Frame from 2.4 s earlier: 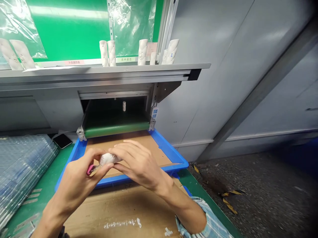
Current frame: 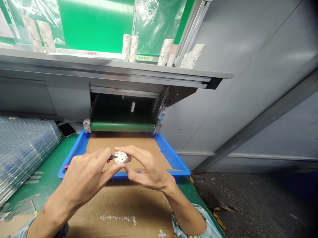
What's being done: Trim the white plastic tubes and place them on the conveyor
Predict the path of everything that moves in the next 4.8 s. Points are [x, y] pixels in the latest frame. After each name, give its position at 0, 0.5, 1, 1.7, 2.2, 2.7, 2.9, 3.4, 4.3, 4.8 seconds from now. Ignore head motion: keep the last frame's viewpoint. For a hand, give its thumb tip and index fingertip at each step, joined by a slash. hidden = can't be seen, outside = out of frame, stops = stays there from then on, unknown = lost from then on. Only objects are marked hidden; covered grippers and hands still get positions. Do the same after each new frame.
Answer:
pink craft knife: [110, 159] [111, 160] [113, 161] [114, 161] [115, 163] [116, 164] [118, 167] [107, 164] [110, 156] [98, 158]
left hand: [120, 162]/[108, 165] [119, 162]/[108, 168] [121, 166]/[108, 170] [122, 165]/[109, 168] [122, 166]/[109, 172] [124, 168]/[110, 172] [123, 168]/[112, 174] [118, 164]/[113, 159] [113, 160]/[117, 149] [113, 160]/[121, 147]
right hand: [126, 163]/[115, 152] [126, 164]/[118, 153] [123, 164]/[119, 152] [121, 161]/[124, 155] [124, 159]/[128, 157] [127, 158]/[129, 158] [126, 158]/[129, 157] [121, 158]/[122, 150] [122, 161]/[124, 148] [126, 156]/[124, 147]

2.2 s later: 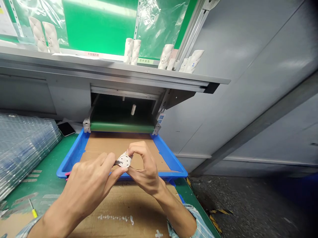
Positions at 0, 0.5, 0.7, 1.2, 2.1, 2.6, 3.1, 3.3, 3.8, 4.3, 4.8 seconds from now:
white plastic tube: [124, 160] [125, 160] [125, 160] [123, 156] [126, 156] [126, 154] [126, 154] [126, 154] [125, 155] [123, 156] [120, 163]
pink craft knife: [115, 163] [116, 163] [117, 167] [107, 163] [110, 155] [99, 157] hidden hidden hidden hidden [107, 170]
left hand: [122, 165]/[109, 171] [123, 167]/[110, 172] [123, 167]/[112, 173] [118, 163]/[113, 159] [114, 159]/[117, 148] [113, 159]/[121, 147] [113, 160]/[121, 149] [112, 160]/[121, 149] [113, 161]/[120, 151] [115, 162]/[118, 156] [122, 169]/[127, 152]
right hand: [124, 158]/[127, 156] [126, 158]/[128, 158] [126, 157]/[129, 157] [120, 158]/[122, 150] [122, 161]/[124, 148] [126, 156]/[124, 147] [127, 156]/[123, 147] [127, 156]/[123, 147] [126, 156]/[122, 148] [125, 154]/[121, 150] [121, 166]/[133, 139]

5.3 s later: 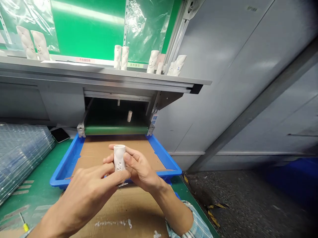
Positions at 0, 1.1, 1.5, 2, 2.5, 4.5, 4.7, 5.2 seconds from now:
white plastic tube: [120, 159] [116, 161] [116, 162] [121, 154] [104, 167] hidden hidden hidden
white plastic tube: [130, 116] [130, 116] [130, 116] [130, 116] [130, 116] hidden hidden [181, 143]
pink craft knife: [121, 184] [104, 161] [106, 164] [103, 165] [90, 177] hidden outside [116, 147]
left hand: [112, 176]/[126, 172] [115, 167]/[103, 164] [114, 167]/[101, 167] [118, 170]/[110, 157] [106, 168]/[108, 160] unknown
right hand: [126, 149]/[110, 146] [114, 167]/[114, 156] [115, 166]/[114, 156] [121, 154]/[123, 139] [129, 128]/[137, 119] unknown

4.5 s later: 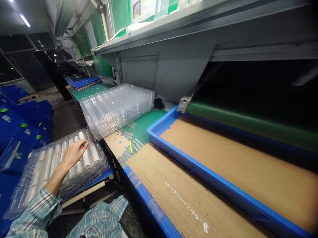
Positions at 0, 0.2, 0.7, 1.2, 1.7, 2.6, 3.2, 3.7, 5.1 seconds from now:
pink craft knife: [82, 145] [113, 152] [274, 137] [254, 124] [241, 120] [237, 122] [241, 122] [236, 120] [237, 120]
left hand: [90, 144]/[89, 144] [125, 148]/[126, 150] outside outside/[317, 119] outside/[306, 119] [309, 136]/[308, 123] [312, 139]/[316, 126] [292, 135]/outside [292, 134]/outside

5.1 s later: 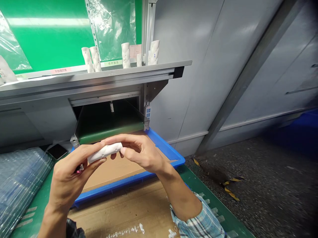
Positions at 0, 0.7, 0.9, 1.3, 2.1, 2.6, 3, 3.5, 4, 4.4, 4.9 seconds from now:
white plastic tube: [105, 152] [105, 151] [105, 152] [105, 152] [108, 145] [110, 147] [110, 149] [110, 150] [111, 149] [107, 148] [105, 148]
pink craft knife: [79, 169] [80, 168] [80, 168] [79, 169] [87, 147] [52, 179] [51, 180] [51, 181] [51, 179] [86, 161] [86, 161]
left hand: [102, 159]/[102, 146] [103, 158]/[102, 145] [103, 158]/[103, 145] [104, 159]/[104, 146] [86, 147]/[93, 139] [104, 155]/[100, 145] [103, 156]/[100, 146] [104, 156]/[100, 145] [105, 156]/[102, 146] [102, 153]/[101, 148] [102, 154]/[101, 146]
right hand: [119, 152]/[104, 146] [120, 146]/[104, 146] [120, 153]/[105, 146] [125, 152]/[105, 147] [114, 149]/[108, 141] [115, 150]/[107, 145] [114, 152]/[107, 147] [114, 152]/[106, 148] [114, 152]/[107, 146] [112, 154]/[105, 145] [109, 156]/[104, 136]

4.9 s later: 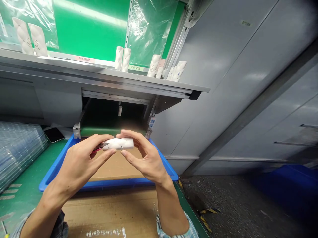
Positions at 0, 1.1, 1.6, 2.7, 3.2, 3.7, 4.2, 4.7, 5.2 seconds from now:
pink craft knife: [96, 151] [97, 154] [98, 156] [103, 143] [107, 148] stops
left hand: [114, 149]/[112, 140] [114, 149]/[113, 142] [115, 149]/[114, 142] [109, 143]/[105, 148] [114, 150]/[104, 153] [113, 151]/[104, 154] [114, 151]/[104, 153] [113, 151]/[102, 156] [113, 151]/[101, 157]
right hand: [121, 152]/[121, 132] [120, 151]/[120, 133] [120, 151]/[121, 132] [117, 150]/[113, 139] [116, 153]/[109, 142] [117, 153]/[109, 141] [115, 152]/[110, 140] [115, 152]/[111, 140] [116, 152]/[112, 141]

